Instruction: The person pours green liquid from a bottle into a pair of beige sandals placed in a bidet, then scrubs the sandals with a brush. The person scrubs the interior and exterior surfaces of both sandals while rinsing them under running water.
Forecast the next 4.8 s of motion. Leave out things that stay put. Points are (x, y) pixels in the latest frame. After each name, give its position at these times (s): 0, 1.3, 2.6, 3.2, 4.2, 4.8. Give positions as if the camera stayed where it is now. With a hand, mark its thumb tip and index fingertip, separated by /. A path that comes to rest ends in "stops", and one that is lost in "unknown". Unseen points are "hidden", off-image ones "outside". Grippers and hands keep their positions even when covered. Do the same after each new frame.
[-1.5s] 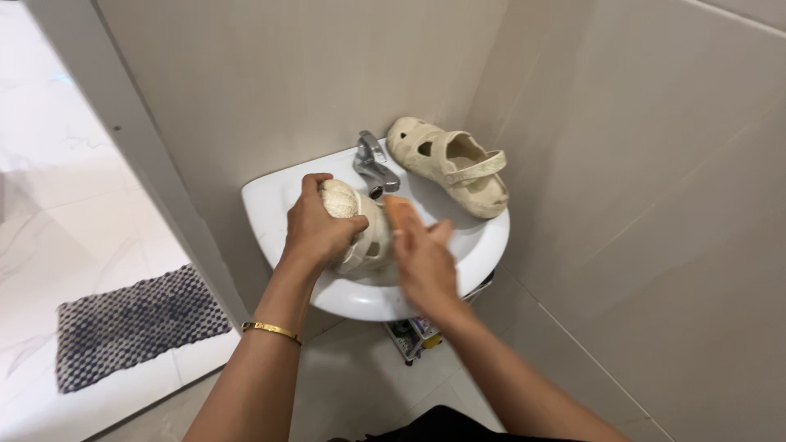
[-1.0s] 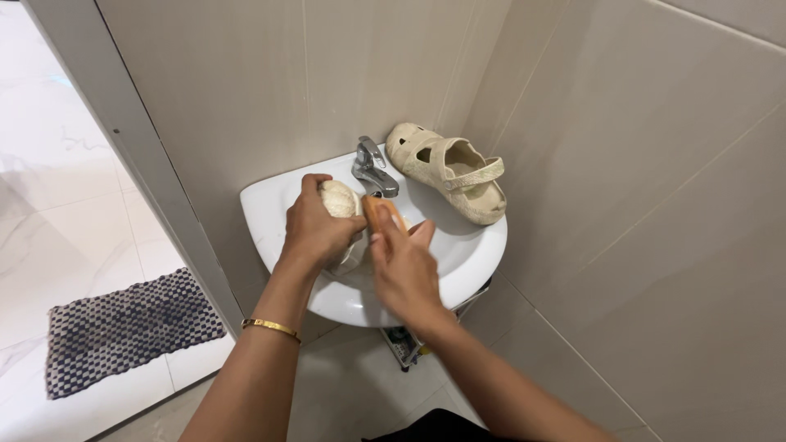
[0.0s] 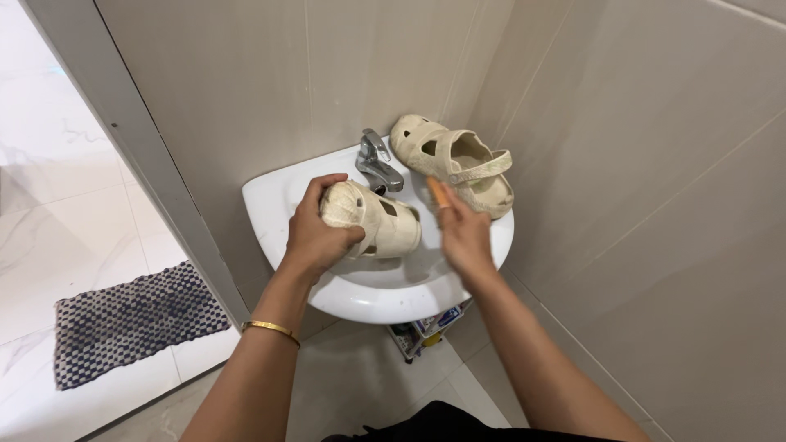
beige clog sandal: (381, 225) (361, 232) (377, 232) stops
orange wooden scrub brush: (438, 196) (407, 231) (413, 221) (420, 221) (419, 215) (417, 213)
left hand: (360, 231)/(343, 177) (350, 230)/(328, 190) (355, 246)/(357, 192) (350, 247)/(358, 193) stops
right hand: (443, 211)/(439, 193) (407, 246)/(402, 209) (424, 231)/(428, 219) (415, 223)/(409, 213) (417, 218)/(407, 207) (413, 212)/(405, 201)

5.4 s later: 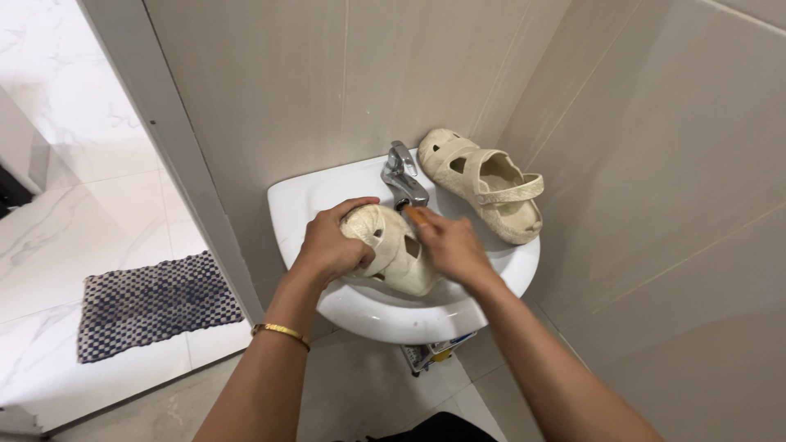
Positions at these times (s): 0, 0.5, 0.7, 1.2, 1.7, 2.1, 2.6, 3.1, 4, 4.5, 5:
beige clog sandal: (392, 250) (400, 250) (386, 250) (395, 251) (367, 245) (373, 240) (399, 253) (357, 236) (391, 249) (369, 233) (374, 240)
orange wooden scrub brush: (420, 221) (447, 246) (406, 234) (435, 233) (379, 215) (394, 211) (428, 223) (369, 207) (402, 201) (390, 209) (396, 214)
right hand: (427, 224)/(426, 214) (442, 239)/(441, 231) (420, 248)/(419, 224) (421, 222)/(414, 206) (398, 225)/(396, 192) (404, 224)/(405, 198) (415, 222)/(415, 208) (389, 217)/(393, 206) (395, 211)/(397, 194) (390, 224)/(397, 190) (392, 226)/(398, 195)

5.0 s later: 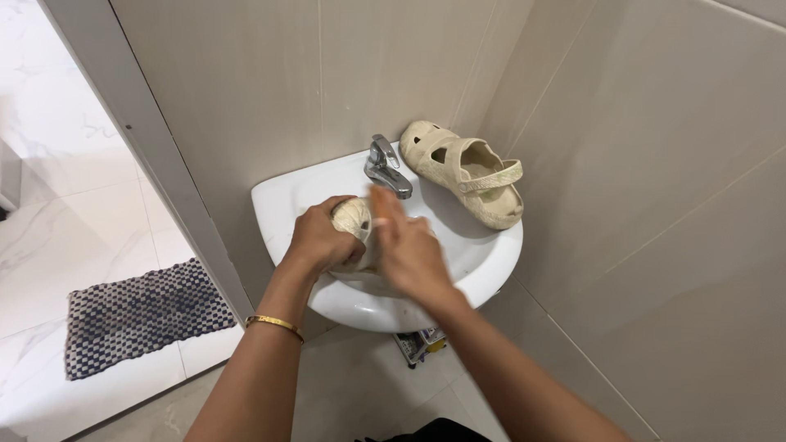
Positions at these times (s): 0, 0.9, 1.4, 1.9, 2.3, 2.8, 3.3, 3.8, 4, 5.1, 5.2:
beige clog sandal: (365, 237) (358, 237) (369, 241) (346, 233) (375, 238) (348, 234) (378, 238) (373, 243) (391, 229) (373, 202) (368, 202)
orange wooden scrub brush: (384, 209) (374, 206) (386, 207) (359, 206) (388, 198) (352, 206) (397, 204) (390, 226) (360, 229) (458, 205) (453, 199)
left hand: (360, 251)/(354, 208) (358, 255)/(339, 208) (358, 253)/(333, 210) (364, 255)/(340, 209) (366, 260)/(347, 210) (365, 263)/(348, 207) (365, 259)/(348, 212) (368, 255)/(335, 198) (365, 268)/(334, 208) (378, 219)/(320, 176) (365, 210)/(316, 188)
right hand: (380, 221)/(385, 191) (366, 221)/(370, 187) (368, 214)/(371, 188) (368, 217)/(367, 189) (371, 207)/(377, 188) (373, 210)/(376, 190) (385, 211)/(390, 188) (377, 237)/(384, 197) (369, 246)/(374, 211) (432, 193)/(421, 204) (433, 190)/(420, 202)

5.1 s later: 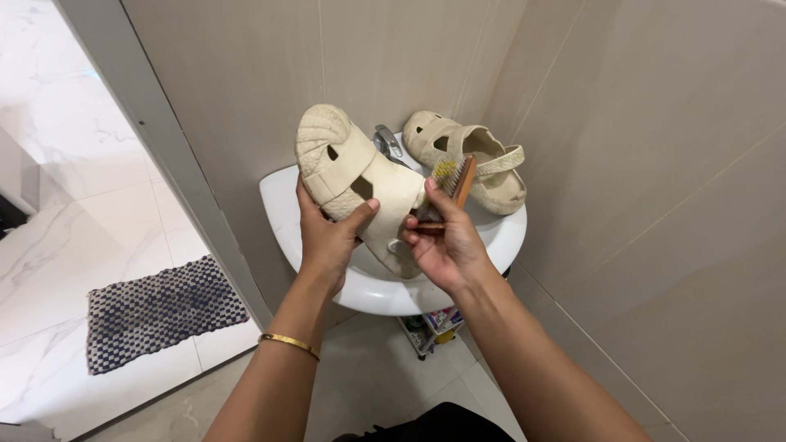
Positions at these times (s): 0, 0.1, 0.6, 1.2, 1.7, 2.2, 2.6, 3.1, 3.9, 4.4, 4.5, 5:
beige clog sandal: (372, 190) (367, 191) (359, 219) (349, 255) (360, 250) (353, 251) (363, 253) (362, 256) (358, 254) (352, 253) (358, 249) (339, 254)
orange wooden scrub brush: (456, 190) (451, 185) (472, 185) (397, 181) (427, 192) (398, 193) (429, 194) (417, 191) (418, 196) (390, 211) (425, 209) (392, 207)
left hand: (378, 207)/(319, 167) (364, 199)/(315, 178) (345, 175)/(317, 165) (384, 232)/(360, 202) (392, 235)/(363, 227) (384, 230)/(353, 220) (390, 231)/(364, 225) (402, 232)/(348, 206) (387, 253)/(339, 234) (377, 242)/(337, 221) (373, 242)/(335, 224) (359, 244)/(325, 234)
right hand: (430, 179)/(419, 191) (430, 176)/(418, 189) (474, 180)/(463, 199) (403, 201)/(397, 173) (424, 209)/(417, 179) (410, 218)/(404, 183) (419, 207)/(413, 178) (423, 201)/(425, 181) (414, 214)/(407, 186) (408, 237)/(400, 204) (417, 238)/(410, 206) (408, 231)/(404, 201)

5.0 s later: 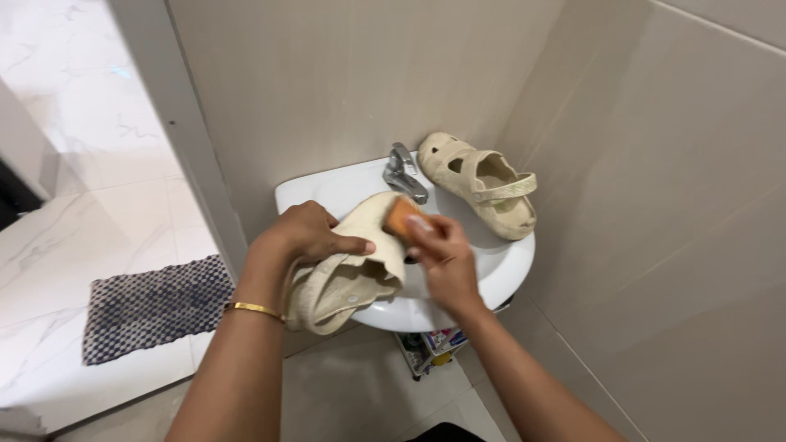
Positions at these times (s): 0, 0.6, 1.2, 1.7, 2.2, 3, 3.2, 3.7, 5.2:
beige clog sandal: (350, 263) (356, 259) (365, 267) (371, 266) (373, 267) (365, 233) (365, 231) (357, 246) (366, 210)
orange wooden scrub brush: (407, 221) (437, 200) (424, 198) (430, 199) (442, 208) (440, 188) (441, 135) (413, 166) (453, 148)
left hand: (372, 254)/(338, 242) (394, 243)/(346, 206) (402, 245)/(368, 206) (407, 254)/(383, 216) (410, 259)/(389, 214) (405, 184)/(368, 160) (402, 180)/(367, 145) (384, 193)/(357, 170) (376, 154)/(344, 128)
right hand: (420, 246)/(419, 216) (436, 206)/(439, 182) (424, 219)/(418, 190) (436, 220)/(432, 189) (443, 225)/(438, 196) (444, 190)/(455, 166) (428, 166)/(447, 112) (409, 197)/(404, 149) (437, 178)/(455, 126)

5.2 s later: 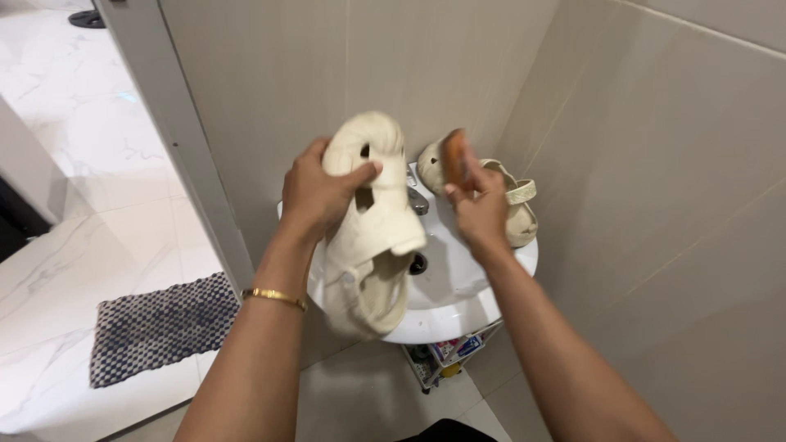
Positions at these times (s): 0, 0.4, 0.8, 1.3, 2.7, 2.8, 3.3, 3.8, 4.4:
beige clog sandal: (372, 225) (391, 216) (385, 218) (383, 234) (379, 241) (380, 239) (386, 244) (375, 242) (374, 243)
orange wooden scrub brush: (454, 161) (424, 152) (418, 176) (391, 171) (384, 169) (401, 178) (368, 163) (389, 179) (404, 208)
left hand: (380, 170)/(348, 146) (390, 193)/(366, 146) (380, 201)/(355, 158) (378, 216)/(343, 179) (360, 223)/(348, 177) (357, 223)/(349, 177) (365, 225)/(363, 184) (345, 232)/(346, 189) (343, 235)/(345, 192)
right hand: (440, 191)/(455, 140) (436, 185)/(438, 131) (430, 199)/(417, 150) (403, 204)/(388, 148) (392, 194)/(382, 158) (398, 194)/(386, 161) (397, 187)/(381, 153) (391, 194)/(382, 161) (399, 209)/(398, 175)

